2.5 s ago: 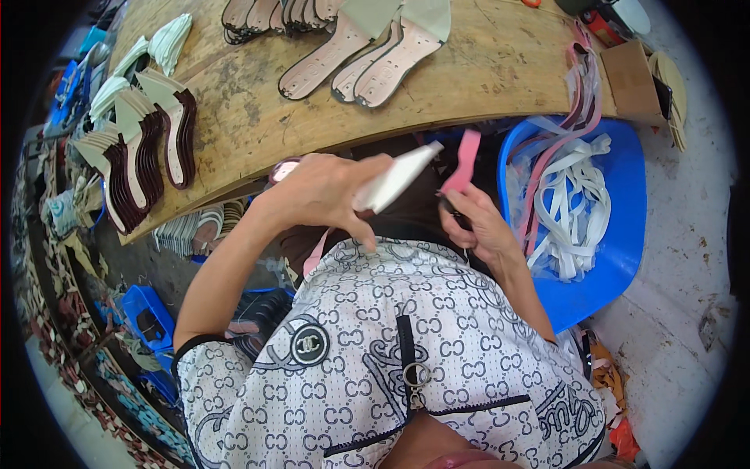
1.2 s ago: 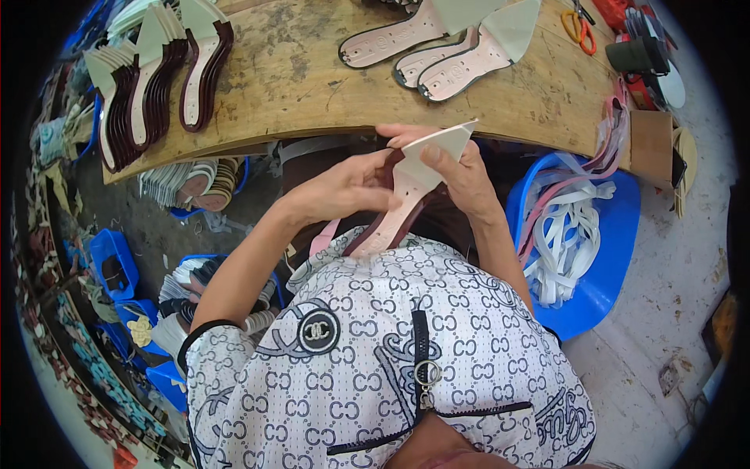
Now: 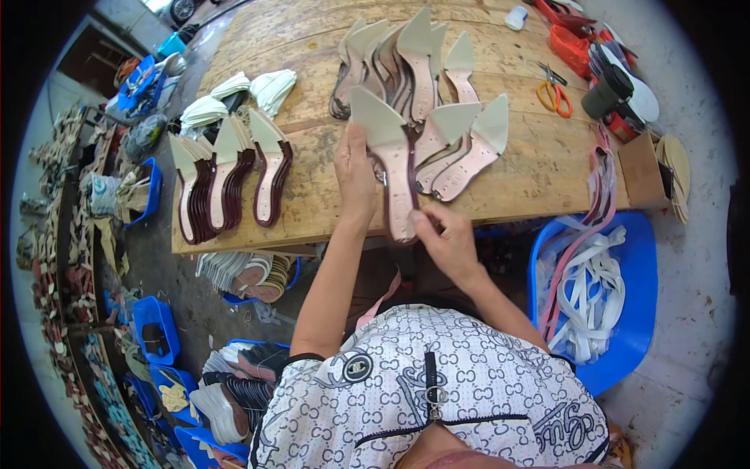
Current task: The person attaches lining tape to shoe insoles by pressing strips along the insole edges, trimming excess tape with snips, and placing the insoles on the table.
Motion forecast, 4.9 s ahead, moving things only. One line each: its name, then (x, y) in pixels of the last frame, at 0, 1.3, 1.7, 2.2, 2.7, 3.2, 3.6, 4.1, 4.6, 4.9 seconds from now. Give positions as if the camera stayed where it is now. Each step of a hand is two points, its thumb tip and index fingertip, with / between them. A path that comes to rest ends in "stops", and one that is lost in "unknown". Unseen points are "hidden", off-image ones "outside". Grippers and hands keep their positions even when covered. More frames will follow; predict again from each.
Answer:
pointed pink and cream insole: (394, 164) (419, 203) (397, 190) (273, 156) (272, 150) (261, 150) (269, 152) stops
left hand: (364, 130)/(374, 130) (402, 173)/(427, 183) (375, 165)/(404, 170) (295, 170)/(265, 174) (288, 165)/(253, 154) (285, 168)/(245, 164) (278, 174)/(266, 163) (276, 172)/(236, 162) (277, 167)/(239, 160) (273, 173)/(237, 163)
right hand: (417, 217)/(423, 219) (436, 195)/(432, 218) (419, 228)/(413, 247) (531, 175)/(528, 177) (540, 181)/(528, 183) (584, 254)/(571, 254) (581, 256)/(571, 257) (587, 264)/(575, 262) (585, 266)/(574, 264) (584, 269)/(574, 267)

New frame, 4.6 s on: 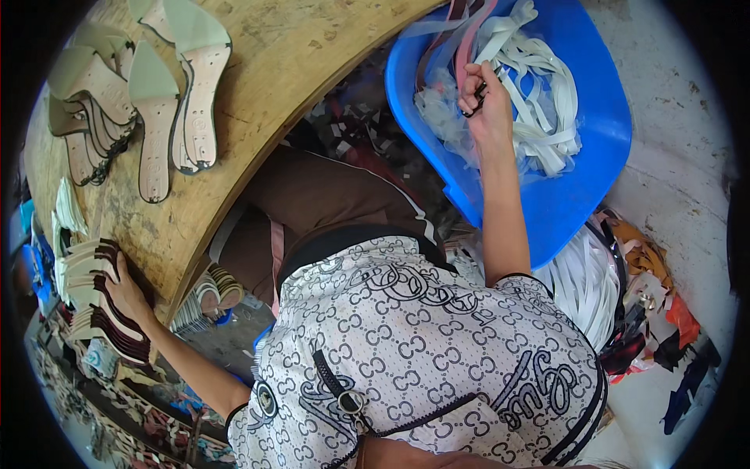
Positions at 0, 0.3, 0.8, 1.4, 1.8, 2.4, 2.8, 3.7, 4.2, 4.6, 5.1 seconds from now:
black thread snips: (477, 100) (478, 101) (486, 92) (504, 72) (528, 46) hidden hidden hidden hidden (274, 195) (251, 205)
tied bundle of pink and maroon tape: (464, 45) (464, 45) outside outside (480, 40) (460, 81) (570, 49) outside stops
pink and maroon tape strip: hidden hidden hidden hidden hidden (392, 156) (336, 205) (257, 180) (255, 166) (273, 153) (263, 176)
left hand: (120, 256)/(105, 276) (125, 257)/(107, 276) (119, 261)/(103, 281) (462, 11)/outside (397, 75)/(407, 23) (407, 228)/(404, 199) (291, 232)/(300, 208) (299, 267)/(283, 240) (275, 228)/(240, 195) (291, 223)/(269, 182) (232, 224)/(246, 196)
right hand: (489, 66)/(469, 70) (489, 70)/(472, 74) outside outside (458, 37)/(438, 49) (479, 10)/(469, 27) unknown

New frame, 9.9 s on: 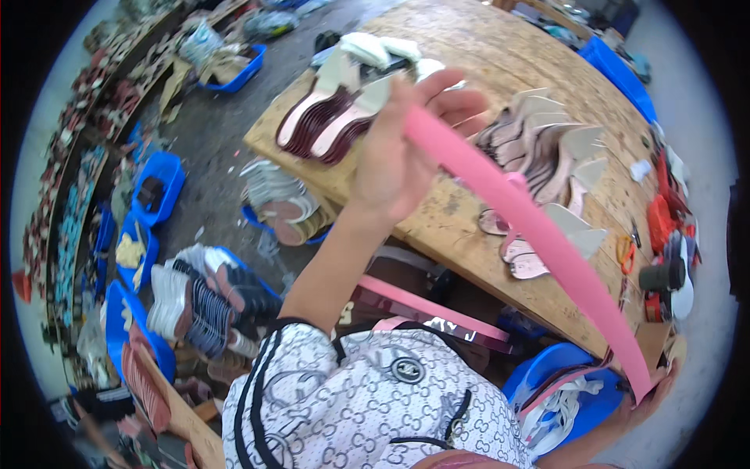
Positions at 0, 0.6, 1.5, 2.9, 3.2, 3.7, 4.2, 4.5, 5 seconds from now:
pointed pink and cream insole: (548, 223) (548, 223) (548, 223) (548, 223) (548, 223) (548, 223) (548, 223) (548, 223) (533, 218)
black thread snips: hidden hidden hidden (542, 314) (531, 328) (537, 332) (544, 336) (547, 338) (553, 318)
pink and maroon tape strip: (545, 234) (509, 265) (516, 330) (525, 322) (553, 354) (546, 349) (549, 354) (561, 359) (575, 383)
left hand: (391, 78)/(463, 78) (332, 57)/(344, 45) (543, 233)/(562, 205) (521, 282)/(520, 287) (521, 297)/(518, 302) (511, 328)/(505, 331) (512, 330)/(505, 333) (531, 319)/(541, 311) (558, 224)/(561, 211)
right hand: (674, 383)/(679, 359) (643, 414)/(648, 404) (490, 351)/(475, 354) (559, 301)/(541, 294) (542, 310)/(532, 300) (521, 330)/(519, 330) (528, 336)/(522, 335) (542, 328)/(540, 322) (580, 313)/(586, 308)

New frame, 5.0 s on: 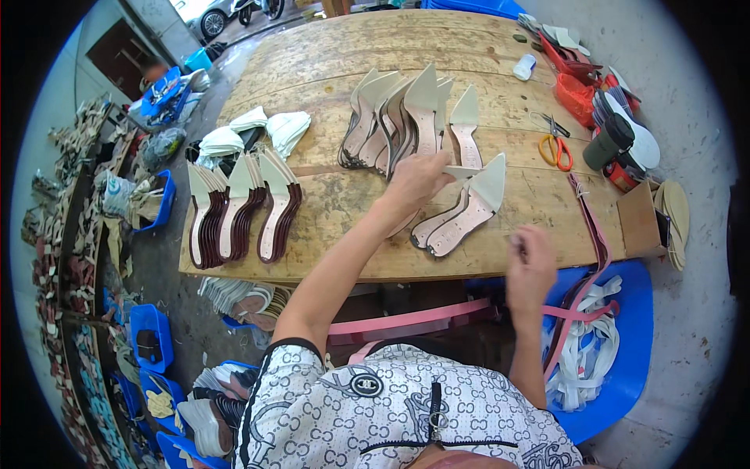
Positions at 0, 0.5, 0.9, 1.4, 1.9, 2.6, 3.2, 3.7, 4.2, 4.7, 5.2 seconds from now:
pointed pink and cream insole: (424, 191) (397, 243) (421, 265) (434, 272) (443, 258) (456, 248) (477, 293) (455, 302) (448, 302) (446, 325) (451, 302)
black thread snips: (494, 269) (472, 247) (499, 256) (499, 257) (499, 252) hidden hidden hidden (505, 262) (504, 265) (512, 268)
pink and maroon tape strip: (562, 313) (525, 306) (533, 310) (531, 305) (532, 303) (530, 268) (519, 247) (513, 268) (492, 250) (485, 258) (516, 257)
left hand: (452, 180)/(445, 166) (377, 193)/(378, 198) (408, 211)/(415, 216) (436, 221)/(435, 225) (452, 211)/(448, 214) (426, 294)/(433, 256) (436, 343)/(436, 312) (432, 335)/(435, 303) (454, 325)/(461, 298) (442, 351)/(463, 310) (451, 308)/(452, 275)
right hand: (523, 245)/(525, 237) (451, 248)/(450, 231) (476, 246)/(470, 240) (477, 245)/(474, 243) (477, 241)/(476, 245) (527, 212)/(526, 215) (517, 275)/(495, 262) (504, 291)/(497, 286) (494, 249)/(465, 251) (483, 257)/(474, 268) (510, 262)/(496, 266)

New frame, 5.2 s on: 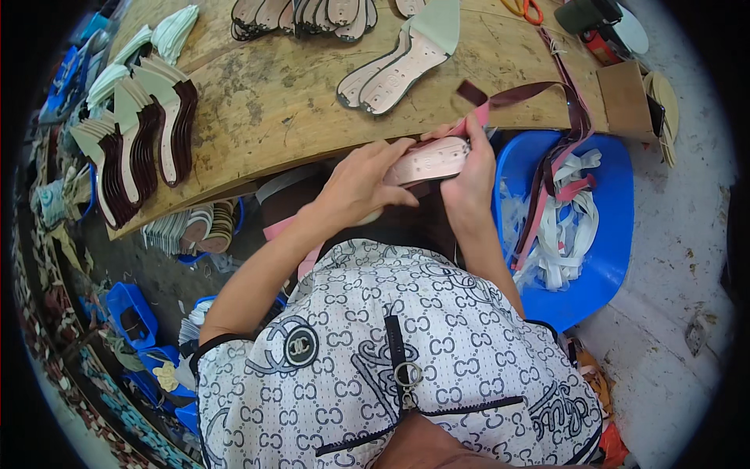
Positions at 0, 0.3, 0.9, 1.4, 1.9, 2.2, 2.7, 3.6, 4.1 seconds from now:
pointed pink and cream insole: (404, 172) (405, 201) (380, 137) (342, 174) (410, 122) (402, 159) (417, 145) (444, 158) (481, 179)
black thread snips: (482, 125) (487, 128) (440, 92) (516, 110) (499, 79) (494, 143) (495, 151) (496, 163) hidden
pink and maroon tape strip: (483, 111) (482, 101) (443, 79) (465, 111) (491, 53) (487, 109) (460, 122) (506, 130) (521, 114)
left hand: (404, 183)/(398, 140) (411, 187)/(402, 189) (409, 187)/(378, 109) (386, 200)/(387, 119) (458, 77)/(421, 25) (406, 57)/(409, 51) (390, 89)/(402, 90) (420, 195)/(429, 143) (490, 248)/(479, 154)
right hand: (475, 118)/(457, 123) (481, 110)/(469, 128) (418, 65)/(392, 59) (500, 83)/(476, 92) (464, 52)/(452, 47) (466, 115)/(442, 113) (408, 201)/(433, 126) (476, 148)/(460, 133) (513, 116)/(504, 127)

